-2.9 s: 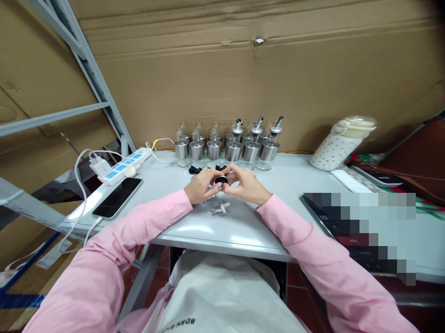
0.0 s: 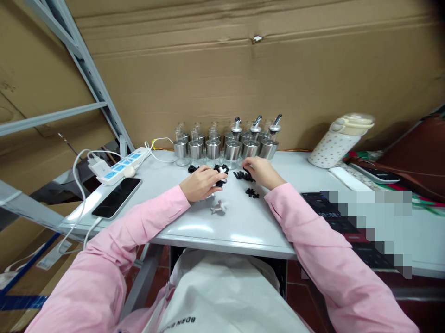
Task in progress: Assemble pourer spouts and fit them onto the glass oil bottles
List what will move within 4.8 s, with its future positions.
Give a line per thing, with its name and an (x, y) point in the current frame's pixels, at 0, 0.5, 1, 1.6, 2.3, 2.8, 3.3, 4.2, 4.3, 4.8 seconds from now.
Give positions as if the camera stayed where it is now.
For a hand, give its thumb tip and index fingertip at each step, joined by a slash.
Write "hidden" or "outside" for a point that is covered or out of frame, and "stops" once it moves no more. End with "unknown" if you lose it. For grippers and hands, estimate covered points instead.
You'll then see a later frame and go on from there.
black spout lever: (244, 170) (227, 170) (227, 173) (226, 171) (230, 167) (227, 172) stops
right hand: (245, 166)/(240, 169) (228, 171)/(225, 169) (227, 172)/(225, 171) (228, 177)/(218, 169) (230, 168)/(227, 164) (228, 171)/(225, 172) (229, 170)/(227, 172) (230, 173)/(224, 167) (229, 174)/(223, 169) (227, 176)/(222, 171)

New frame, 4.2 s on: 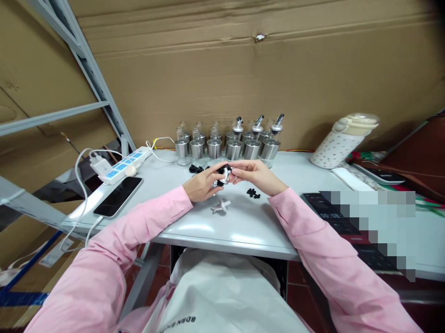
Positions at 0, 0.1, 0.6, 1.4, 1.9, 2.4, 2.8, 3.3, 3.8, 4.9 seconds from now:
silver pourer spout with black stopper: (223, 179) (223, 178) (220, 178) (218, 181) (217, 181) (219, 187) (221, 188) (223, 192) (235, 181) (206, 205)
black spout lever: (229, 169) (228, 170) (227, 170) (224, 172) (221, 171) (227, 177) (229, 179) (233, 184) hidden (241, 158)
left hand: (221, 188)/(226, 179) (221, 189)/(225, 181) (220, 187)/(221, 182) (215, 186)/(216, 184) (216, 186)/(214, 183) (224, 196)/(216, 188) (226, 198)/(218, 190) (221, 199)/(221, 193) (233, 186)/(236, 182) (207, 213)/(206, 198)
right hand: (232, 172)/(225, 167) (231, 174)/(224, 169) (228, 176)/(223, 170) (223, 179)/(223, 174) (224, 178)/(222, 171) (231, 184)/(221, 184) (232, 188)/(220, 182) (236, 190)/(226, 191) (232, 179)/(231, 172) (232, 160)/(233, 174)

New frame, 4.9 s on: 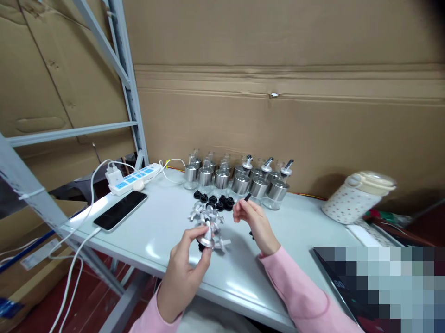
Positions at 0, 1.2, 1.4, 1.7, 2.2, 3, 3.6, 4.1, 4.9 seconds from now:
silver pourer spout with black stopper: (205, 240) (227, 249) (228, 250) (224, 248) (220, 247) (221, 251) (221, 250) (221, 253) (219, 258)
black spout lever: (247, 197) (244, 238) (257, 245) (247, 242) (234, 236) (229, 239) (228, 238) (229, 240) (228, 243)
left hand: (205, 250)/(206, 233) (225, 257)/(226, 227) (224, 258)/(226, 228) (220, 257)/(223, 225) (217, 258)/(221, 224) (216, 260)/(230, 231) (221, 259)/(226, 230) (222, 260)/(227, 232) (230, 276)/(223, 232)
right hand: (239, 197)/(238, 211) (242, 244)/(243, 265) (247, 245)/(244, 264) (243, 245)/(238, 268) (238, 248)/(234, 236) (234, 250)/(228, 242) (233, 251)/(227, 236) (234, 253)/(228, 240) (222, 269)/(230, 242)

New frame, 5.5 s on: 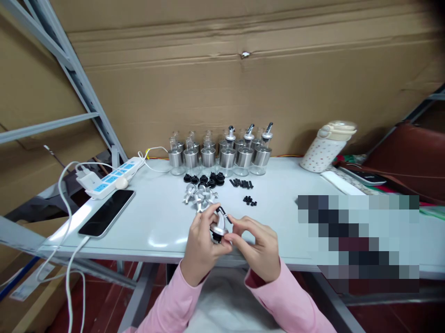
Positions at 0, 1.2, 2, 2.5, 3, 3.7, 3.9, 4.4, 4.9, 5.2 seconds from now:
silver pourer spout with black stopper: (218, 228) (224, 221) (233, 217) (230, 217) (227, 219) (245, 220) (250, 221) (252, 236) (257, 232) (273, 225)
black spout lever: (222, 212) (227, 206) (238, 203) (221, 214) (220, 212) (249, 223) (257, 224) (251, 228) (257, 223) (286, 226)
glass oil bottle with steel sleeve: (209, 157) (209, 157) (209, 157) (209, 157) (209, 157) (209, 157) (209, 157) (209, 156) (233, 183) (241, 201)
left hand: (226, 233)/(218, 206) (230, 227)/(224, 218) (229, 228)/(217, 198) (223, 221)/(220, 208) (214, 218)/(216, 210) (208, 147)/(210, 142) (212, 137)/(208, 132) (212, 143)/(209, 142) (240, 156)/(232, 156) (253, 181)/(244, 176)
right hand: (227, 232)/(225, 220) (225, 225)/(227, 214) (233, 222)/(233, 213) (233, 223)/(225, 208) (225, 224)/(225, 205) (254, 215)/(248, 216) (260, 214)/(257, 218) (262, 218)/(261, 222) (266, 225)/(278, 225) (270, 222)/(282, 228)

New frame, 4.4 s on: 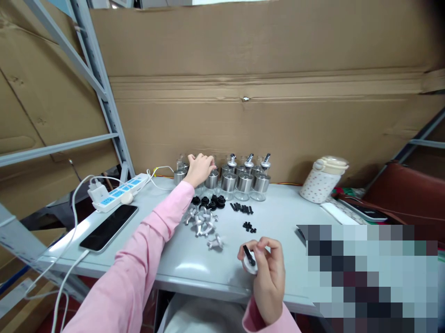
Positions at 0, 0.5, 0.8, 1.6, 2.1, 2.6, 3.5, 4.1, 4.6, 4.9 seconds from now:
silver pourer spout with black stopper: (250, 263) (254, 259) (269, 252) (250, 187) (243, 191) (241, 196) (241, 198) (241, 199) (249, 191) (243, 191)
black spout lever: (248, 254) (254, 249) (281, 254) hidden hidden (244, 186) (244, 189) (244, 191) (250, 183) (243, 183)
glass oil bottle with steel sleeve: (212, 179) (232, 207) (240, 225) (233, 224) (234, 226) (234, 229) (234, 230) (232, 228) (240, 221) (236, 221)
left hand: (216, 166)/(212, 165) (240, 182)/(232, 181) (251, 206)/(243, 201) (243, 212)/(240, 206) (248, 219)/(246, 215) (250, 221)/(249, 217) (250, 221)/(245, 216) (245, 216)/(236, 206) (252, 207)/(237, 195) (251, 204)/(235, 196)
right hand: (259, 244)/(259, 249) (263, 251)/(274, 253) (267, 249)/(278, 257) (264, 153)/(254, 179) (246, 156)/(240, 172) (247, 163)/(237, 183) unknown

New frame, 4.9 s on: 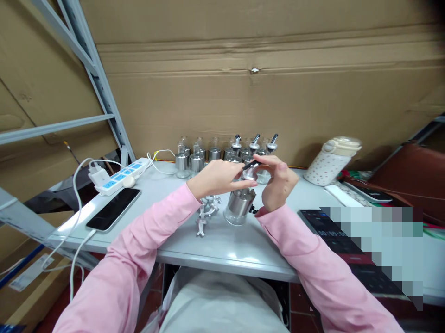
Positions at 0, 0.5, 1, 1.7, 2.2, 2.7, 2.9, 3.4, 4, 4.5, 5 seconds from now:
silver pourer spout with black stopper: (249, 173) (250, 173) (227, 136) (216, 150) (216, 143) stops
black spout lever: (250, 165) (251, 165) (225, 124) (215, 144) (217, 136) stops
glass oil bottle with steel sleeve: (240, 203) (240, 203) (231, 163) (216, 164) stops
bare silver pourer spout: (201, 227) (201, 227) (201, 227) (201, 227) (201, 227) (201, 227) (201, 227) (215, 212) (243, 181) (236, 215) (235, 217)
left hand: (257, 186)/(240, 178) (259, 187)/(242, 170) (235, 143)/(223, 134) (218, 155)/(212, 148) (212, 158)/(213, 148) (213, 163)/(212, 150) (213, 163)/(211, 155) (229, 171)/(228, 172) (245, 190)/(229, 189) (240, 221)/(227, 221) (237, 223)/(224, 225)
right hand: (283, 162)/(255, 160) (286, 168)/(254, 159) (305, 160)/(296, 147) (268, 161)/(263, 155) (246, 166)/(244, 159) (221, 206)/(218, 205) (210, 224)/(208, 218) (220, 213)/(222, 212) (244, 178)/(247, 182) (244, 197)/(243, 199) (246, 204)/(243, 205)

